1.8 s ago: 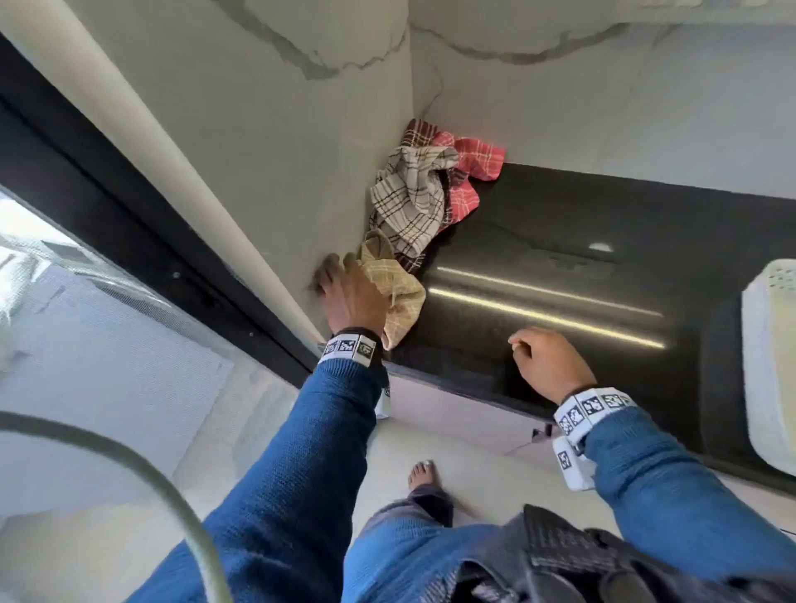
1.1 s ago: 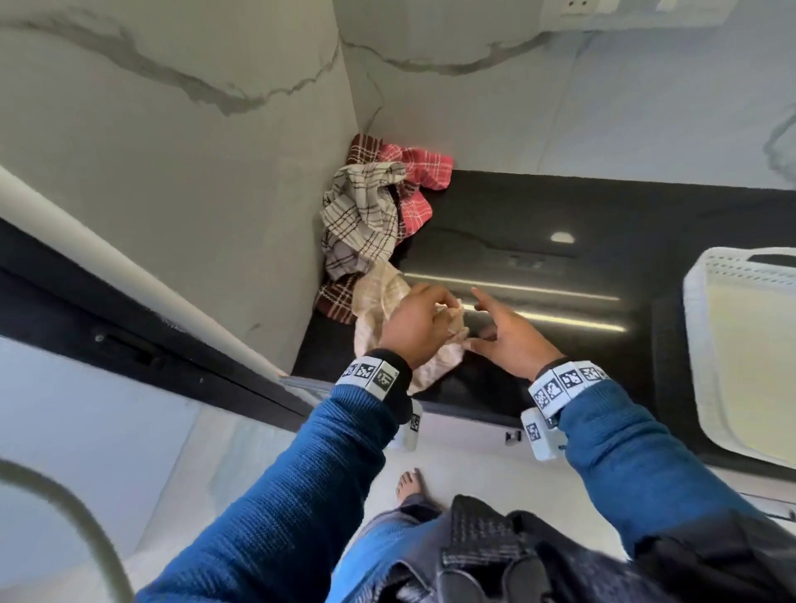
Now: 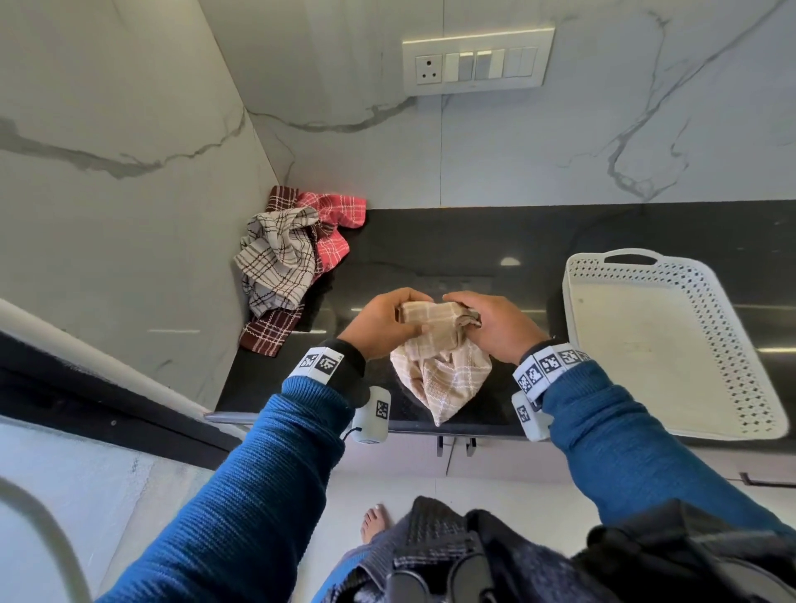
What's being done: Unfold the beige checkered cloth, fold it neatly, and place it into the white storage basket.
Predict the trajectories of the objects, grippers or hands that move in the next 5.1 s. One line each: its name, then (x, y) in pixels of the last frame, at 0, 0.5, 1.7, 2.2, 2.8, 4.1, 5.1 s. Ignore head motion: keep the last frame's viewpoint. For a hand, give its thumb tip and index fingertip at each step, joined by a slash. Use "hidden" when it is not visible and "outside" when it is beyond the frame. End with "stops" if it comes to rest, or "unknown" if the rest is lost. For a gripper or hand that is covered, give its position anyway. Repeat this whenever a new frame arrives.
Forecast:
beige checkered cloth: (440, 358) (441, 344) (401, 275) (390, 215) (429, 158) (424, 357) (418, 353)
left hand: (426, 330)/(426, 308) (419, 305)/(415, 295) (396, 205)/(355, 202) (304, 149)/(306, 155) (279, 190)/(289, 175) (305, 302)/(308, 306) (337, 299)/(337, 284)
right hand: (461, 326)/(446, 297) (462, 317)/(463, 282) (442, 234)/(431, 233) (524, 131)/(518, 139) (580, 157)/(568, 144) (552, 319)/(544, 319) (522, 313)/(535, 300)

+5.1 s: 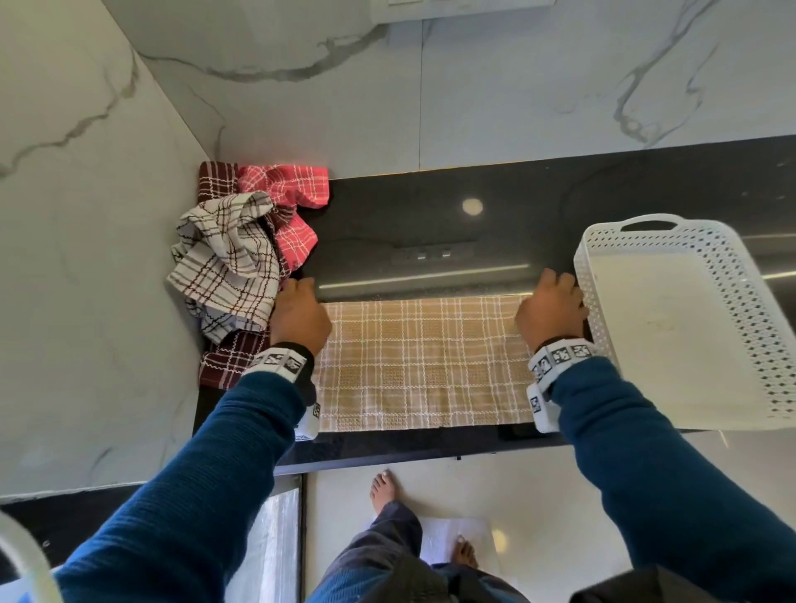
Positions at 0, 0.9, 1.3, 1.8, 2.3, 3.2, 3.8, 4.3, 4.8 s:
beige checkered cloth: (423, 363) (438, 348) (434, 361) (418, 348) (402, 309) (430, 360) (429, 401) (413, 338) (412, 336)
left hand: (314, 309)/(311, 289) (419, 384)/(410, 343) (367, 400)/(345, 362) (324, 352)/(328, 339) (371, 402)/(372, 388) (378, 477)/(385, 470) (346, 416)/(353, 395) (352, 291)/(362, 283) (365, 286)/(365, 268)
right hand: (537, 304)/(549, 286) (422, 390)/(431, 348) (511, 384)/(535, 347) (462, 352)/(485, 338) (408, 275)/(411, 244) (513, 464)/(497, 451) (519, 388)/(508, 375) (471, 280)/(459, 276) (457, 281)/(457, 260)

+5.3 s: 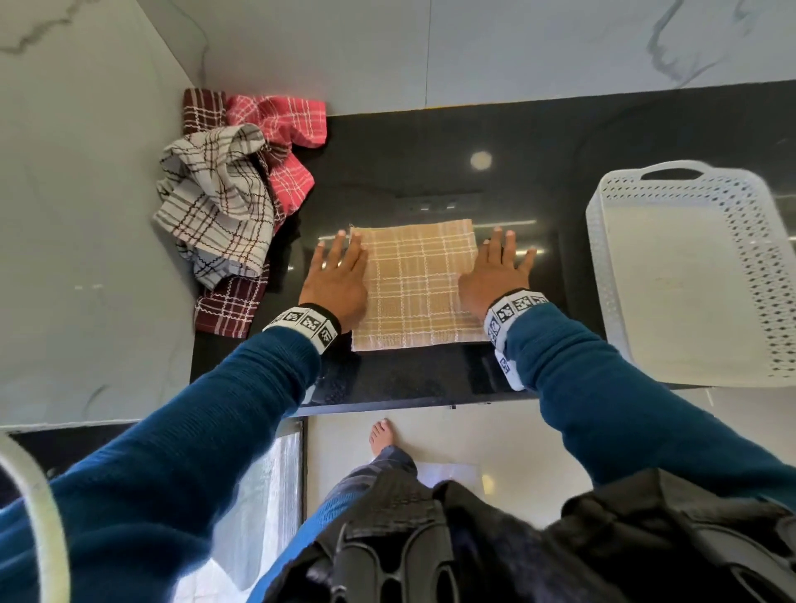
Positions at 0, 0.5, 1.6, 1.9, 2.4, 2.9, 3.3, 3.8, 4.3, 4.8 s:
beige checkered cloth: (417, 285) (414, 288) (414, 317) (415, 321) (404, 321) (413, 311) (412, 318) (415, 328) (418, 320) (415, 318)
left hand: (358, 280)/(363, 243) (394, 340)/(372, 298) (357, 313)/(347, 326) (356, 315)/(345, 318) (389, 348)/(370, 303) (341, 310)/(362, 262) (388, 412)/(406, 342) (400, 355)/(389, 354) (390, 321)/(381, 322) (407, 340)/(397, 303)
right hand: (464, 274)/(487, 237) (437, 338)/(459, 290) (476, 303)/(475, 314) (476, 304)/(482, 308) (425, 336)/(429, 291) (435, 369)/(447, 334) (452, 407)/(424, 339) (451, 345)/(447, 345) (446, 319)/(455, 321) (416, 342)/(427, 294)

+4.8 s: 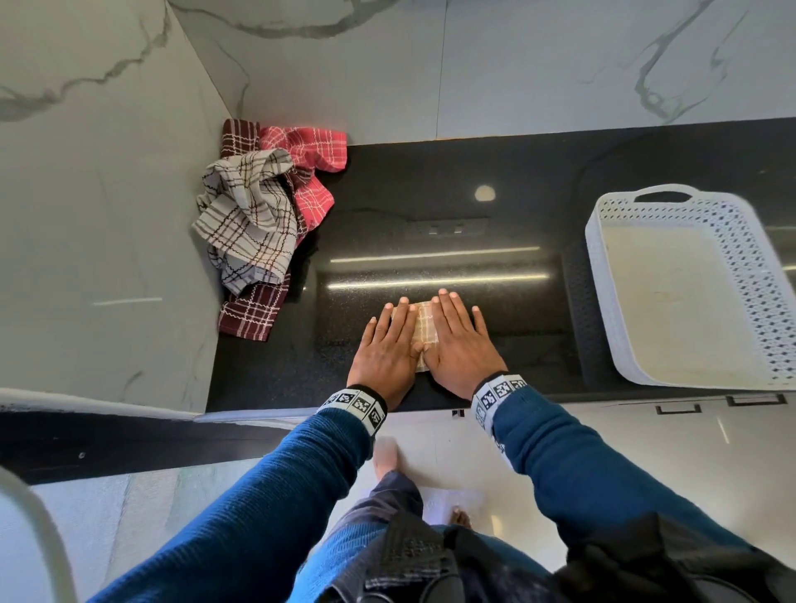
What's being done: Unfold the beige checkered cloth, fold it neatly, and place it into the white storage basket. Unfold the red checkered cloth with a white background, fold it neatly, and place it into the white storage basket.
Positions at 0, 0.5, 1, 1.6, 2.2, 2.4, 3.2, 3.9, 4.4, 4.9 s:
beige checkered cloth: (424, 331) (431, 334) (537, 306) (672, 334) (676, 348) (682, 342) stops
white cloth with red checks: (247, 218) (247, 218) (247, 218) (247, 218) (247, 218) (247, 218) (254, 207) (339, 258) (343, 266) (326, 288)
left hand: (418, 344)/(409, 310) (413, 340)/(387, 326) (544, 286)/(551, 291) (688, 335)/(662, 334) (674, 329)/(665, 334) (589, 270)/(574, 264) (245, 212)/(250, 186) (370, 318)/(384, 313) (358, 277)/(347, 295) (326, 268)/(333, 290)
right hand: (427, 347)/(438, 302) (457, 341)/(458, 344) (588, 300)/(573, 301) (732, 333)/(729, 334) (740, 319)/(745, 309) (641, 279)/(643, 261) (395, 322)/(397, 283) (426, 302)/(426, 287) (360, 317)/(355, 315) (342, 272)/(314, 250)

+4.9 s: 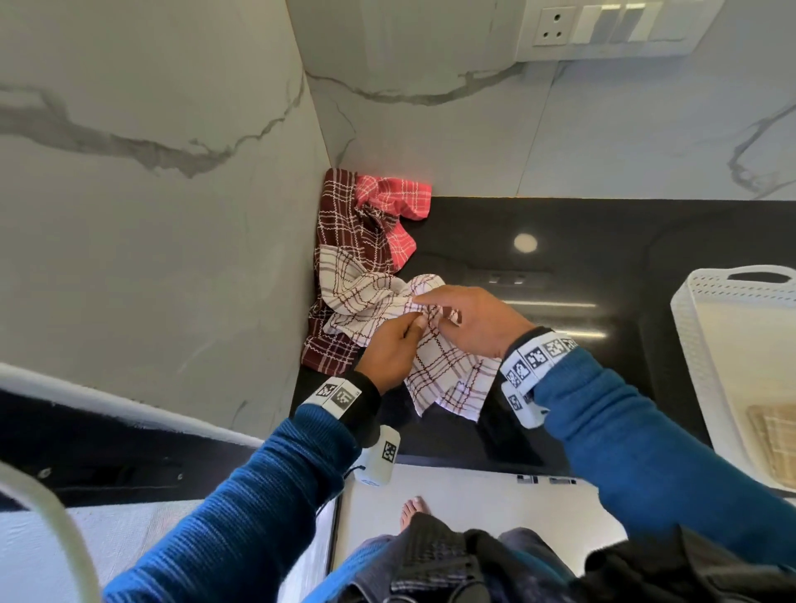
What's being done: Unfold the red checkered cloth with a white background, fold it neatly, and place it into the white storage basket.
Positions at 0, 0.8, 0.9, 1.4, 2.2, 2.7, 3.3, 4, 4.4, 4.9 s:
white cloth with red checks: (410, 333) (431, 325) (438, 312) (451, 273) (552, 50) (516, 311) (510, 376) (484, 373) stops
left hand: (426, 317)/(430, 339) (403, 291)/(417, 286) (413, 253)/(426, 259) (411, 168)/(417, 186) outside (391, 415)/(411, 395) (384, 471)/(383, 473) (373, 311)/(381, 315) (379, 305)/(379, 313) (479, 341)/(475, 311)
right hand: (441, 322)/(415, 299) (463, 246)/(461, 244) (506, 216)/(508, 216) (570, 228)/(581, 225) outside (701, 423)/(679, 410) (707, 501)/(697, 498) (613, 309)/(605, 310) (616, 308)/(607, 313) (493, 341)/(495, 311)

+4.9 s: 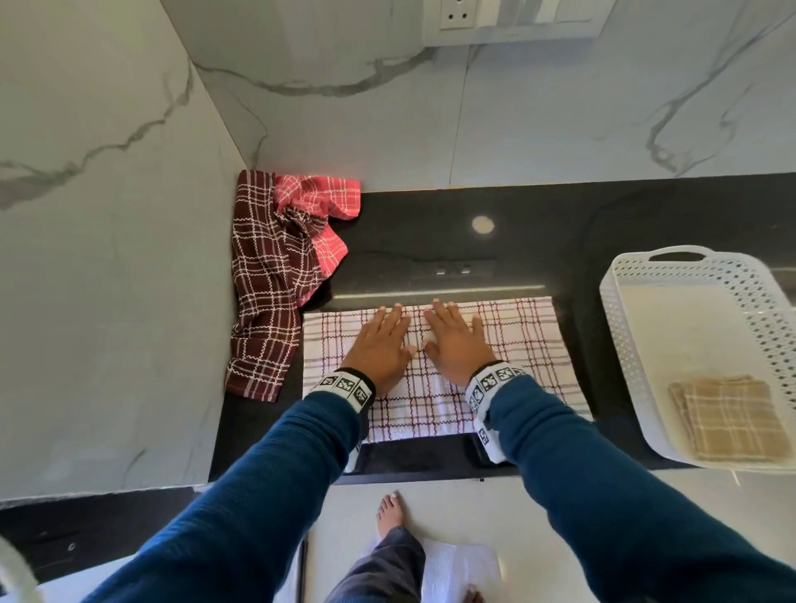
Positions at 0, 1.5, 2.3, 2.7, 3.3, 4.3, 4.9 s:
white cloth with red checks: (429, 369) (432, 360) (448, 324) (459, 355) (482, 450) (453, 357) (453, 349)
left hand: (413, 345)/(408, 313) (347, 364)/(347, 341) (405, 434)/(402, 419) (422, 497)/(411, 466) (393, 560)/(404, 534) (393, 302)/(398, 301) (400, 293)/(402, 291)
right hand: (427, 344)/(428, 311) (475, 359)/(494, 347) (483, 392)/(484, 359) (526, 493)/(519, 459) (577, 538)/(558, 525) (517, 300)/(507, 299) (514, 294)/(509, 281)

